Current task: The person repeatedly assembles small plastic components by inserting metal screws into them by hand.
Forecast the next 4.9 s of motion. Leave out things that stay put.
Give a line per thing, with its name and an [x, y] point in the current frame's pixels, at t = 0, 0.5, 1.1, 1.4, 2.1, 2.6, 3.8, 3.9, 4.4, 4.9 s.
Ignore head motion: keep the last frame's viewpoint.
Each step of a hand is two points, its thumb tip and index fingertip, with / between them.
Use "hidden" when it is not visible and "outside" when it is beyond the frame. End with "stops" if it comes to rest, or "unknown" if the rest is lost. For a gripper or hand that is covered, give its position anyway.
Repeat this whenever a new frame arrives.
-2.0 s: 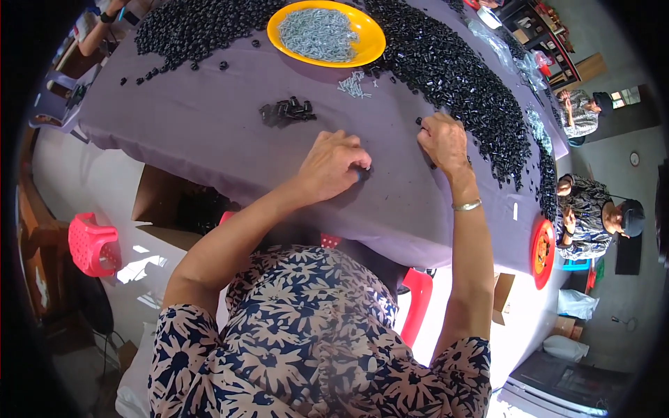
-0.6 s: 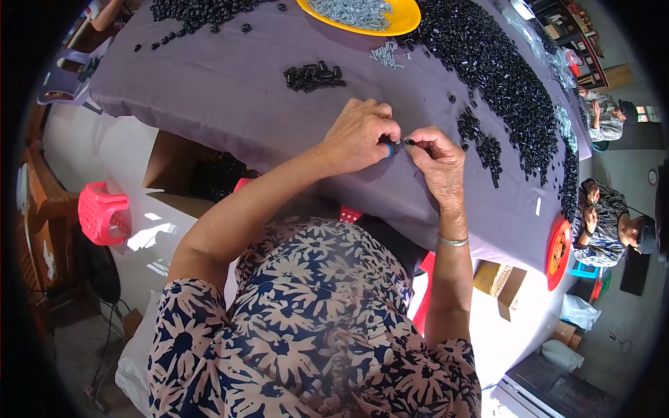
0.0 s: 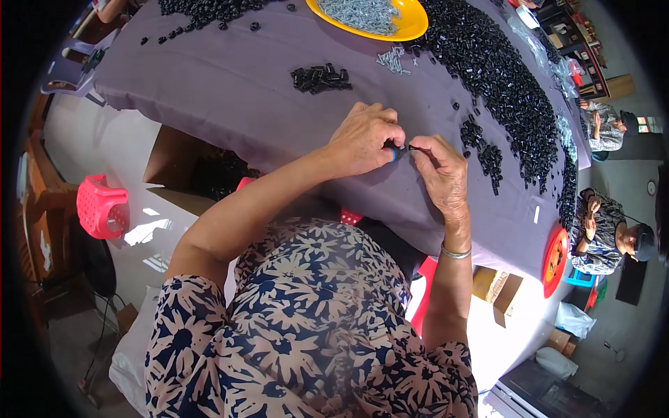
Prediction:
black plastic sleeve: [412, 147] [403, 147] [400, 150] [399, 152] hidden hidden hidden hidden hidden hidden
left hand: [388, 150]/[395, 147] [387, 151]/[395, 146] [387, 150]/[395, 144] [384, 149]/[393, 146] [385, 146]/[394, 135] [384, 142]/[390, 142] [317, 93]/[329, 76] [334, 100]/[346, 82] [373, 146]/[389, 135] [374, 147]/[390, 137]
right hand: [417, 153]/[415, 144] [416, 148]/[412, 140] [411, 152]/[403, 143] [408, 147]/[407, 140] [403, 158]/[403, 142] [387, 153]/[400, 143] [470, 118]/[470, 114] [463, 106]/[465, 101] [468, 112]/[472, 101] [475, 122]/[478, 120]

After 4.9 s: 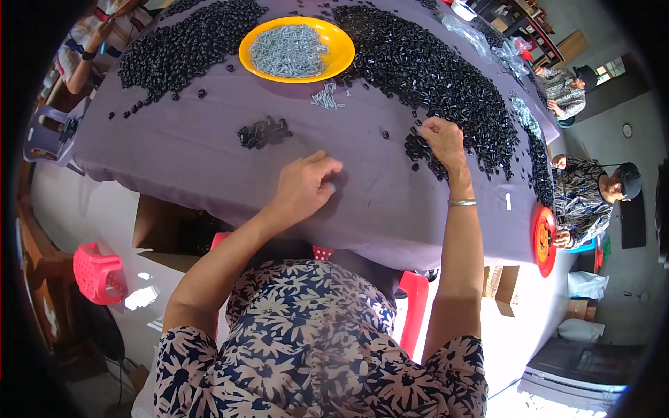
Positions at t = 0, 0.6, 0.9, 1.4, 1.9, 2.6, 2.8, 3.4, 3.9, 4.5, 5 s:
small black plastic cap: hidden hidden [409, 134] [376, 134] [329, 161] hidden hidden hidden hidden hidden hidden
silver metal screw: hidden hidden hidden hidden hidden [348, 93] [349, 96] [373, 126] [337, 168] hidden hidden
left hand: [324, 182]/[336, 170] [322, 181]/[334, 170] [325, 181]/[335, 168] [321, 175]/[334, 155] [316, 170]/[328, 142] [318, 179]/[336, 168] [320, 180]/[338, 172] [319, 174]/[337, 152] [318, 172]/[333, 146] [321, 175]/[336, 142] [313, 173]/[331, 138]
right hand: [422, 131]/[425, 129] [432, 139]/[433, 135] [414, 132]/[411, 130] [378, 136]/[377, 134] [338, 165]/[333, 162] [353, 91]/[356, 88] [354, 94]/[359, 93] [375, 117]/[373, 117] [345, 163]/[341, 161] [344, 171]/[336, 165] [337, 175]/[333, 171]

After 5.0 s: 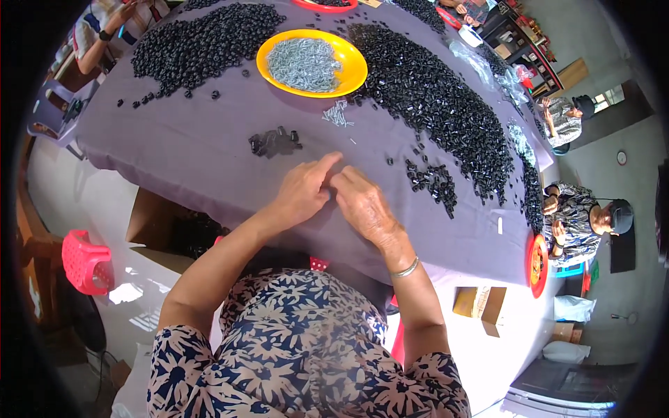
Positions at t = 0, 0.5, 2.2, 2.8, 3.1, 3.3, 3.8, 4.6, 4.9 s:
black plastic sleeve: hidden hidden [387, 171] [343, 184] [344, 181] [344, 181] [350, 179] [361, 184] [363, 185]
right hand: [342, 192]/[339, 187] [339, 188]/[337, 181] [388, 173]/[390, 168] [347, 185]/[346, 179] [347, 184]/[348, 178] [347, 185]/[348, 178] [355, 179]/[351, 174] [370, 180]/[367, 177] [387, 177]/[387, 171]

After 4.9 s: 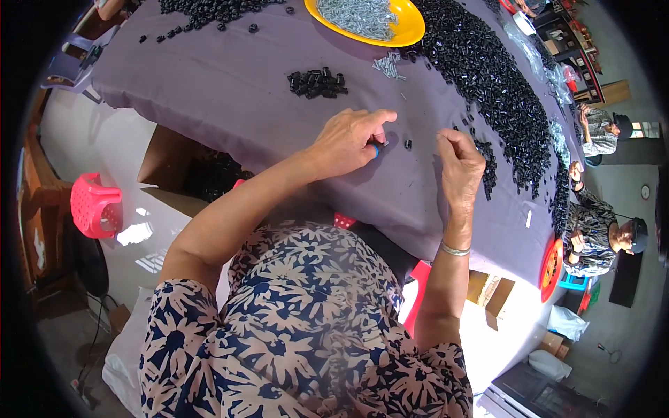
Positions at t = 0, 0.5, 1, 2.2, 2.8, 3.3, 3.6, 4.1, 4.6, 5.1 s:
black plastic sleeve: [408, 144] [407, 144] [395, 139] hidden hidden hidden hidden hidden hidden hidden
left hand: [366, 145]/[394, 118] [371, 145]/[393, 120] [371, 145]/[394, 117] [367, 141]/[394, 111] [381, 141]/[389, 137] [371, 139]/[383, 139] [370, 149]/[381, 140] [340, 110]/[351, 90] [371, 149]/[390, 135] [371, 151]/[393, 137]
right hand: [434, 141]/[435, 135] [413, 147]/[414, 137] [398, 141]/[400, 134] [390, 143]/[390, 138] [392, 147]/[393, 140] [385, 149]/[389, 140] [401, 149]/[404, 140] [456, 126]/[456, 124] [469, 123]/[466, 119] [453, 129]/[457, 127]

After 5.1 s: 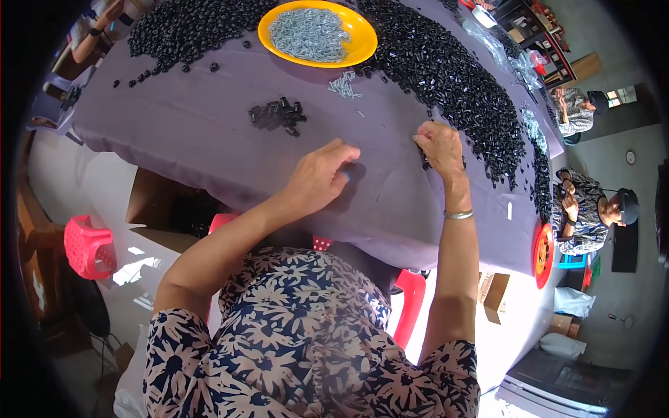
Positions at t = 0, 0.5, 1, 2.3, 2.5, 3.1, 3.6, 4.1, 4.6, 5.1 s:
small black plastic cap: hidden [360, 155] [353, 154] [345, 143] [342, 144] hidden hidden [339, 164] [342, 163] [347, 164]
silver metal screw: [361, 114] [361, 114] [361, 114] [347, 140] [345, 141] hidden hidden hidden [346, 163] [350, 163]
black plastic sleeve: hidden hidden hidden hidden hidden hidden hidden hidden [425, 153] [403, 147]
left hand: [336, 171]/[354, 155] [337, 162]/[353, 141] [342, 160]/[351, 149] [332, 147]/[341, 123] [332, 147]/[339, 121] [323, 148]/[330, 116] [321, 159]/[340, 135] [320, 166]/[343, 146] [322, 166]/[345, 148] [328, 166]/[350, 148]
right hand: [418, 136]/[421, 134] [368, 157]/[367, 154] [363, 150]/[360, 146] [350, 133]/[350, 134] [350, 134]/[351, 134] [341, 138]/[341, 137] [347, 156]/[344, 154] [396, 161]/[395, 151] [429, 155]/[430, 151] [407, 151]/[407, 149]

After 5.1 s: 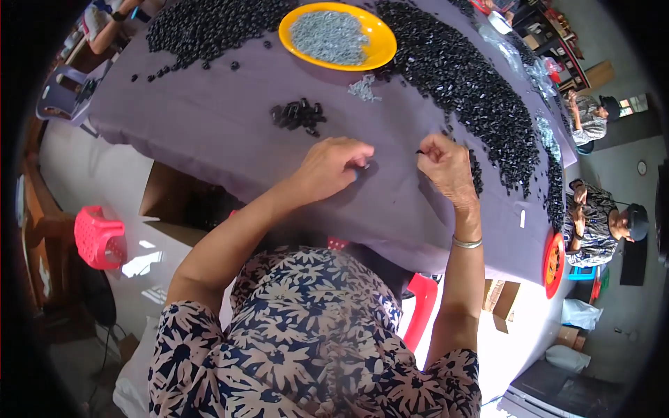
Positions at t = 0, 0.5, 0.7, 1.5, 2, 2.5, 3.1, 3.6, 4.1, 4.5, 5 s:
black plastic sleeve: [420, 152] [371, 160] [371, 162] hidden hidden hidden hidden hidden hidden hidden hidden
small black plastic cap: hidden hidden hidden hidden hidden hidden hidden hidden hidden [463, 159] [428, 169]
left hand: [346, 167]/[369, 151] [351, 170]/[371, 148] [352, 170]/[371, 146] [345, 169]/[369, 140] [351, 161]/[368, 139] [352, 163]/[363, 164] [344, 175]/[357, 168] [301, 131]/[313, 114] [357, 172]/[377, 160] [357, 170]/[379, 160] [365, 171]/[383, 155]
right hand: [424, 156]/[425, 153] [377, 163]/[374, 155] [377, 164]/[376, 158] [370, 171]/[367, 165] [370, 174]/[367, 161] [362, 173]/[368, 164] [366, 177]/[369, 166] [456, 166]/[455, 162] [451, 163]/[451, 157] [467, 160]/[465, 152] [433, 175]/[444, 148]

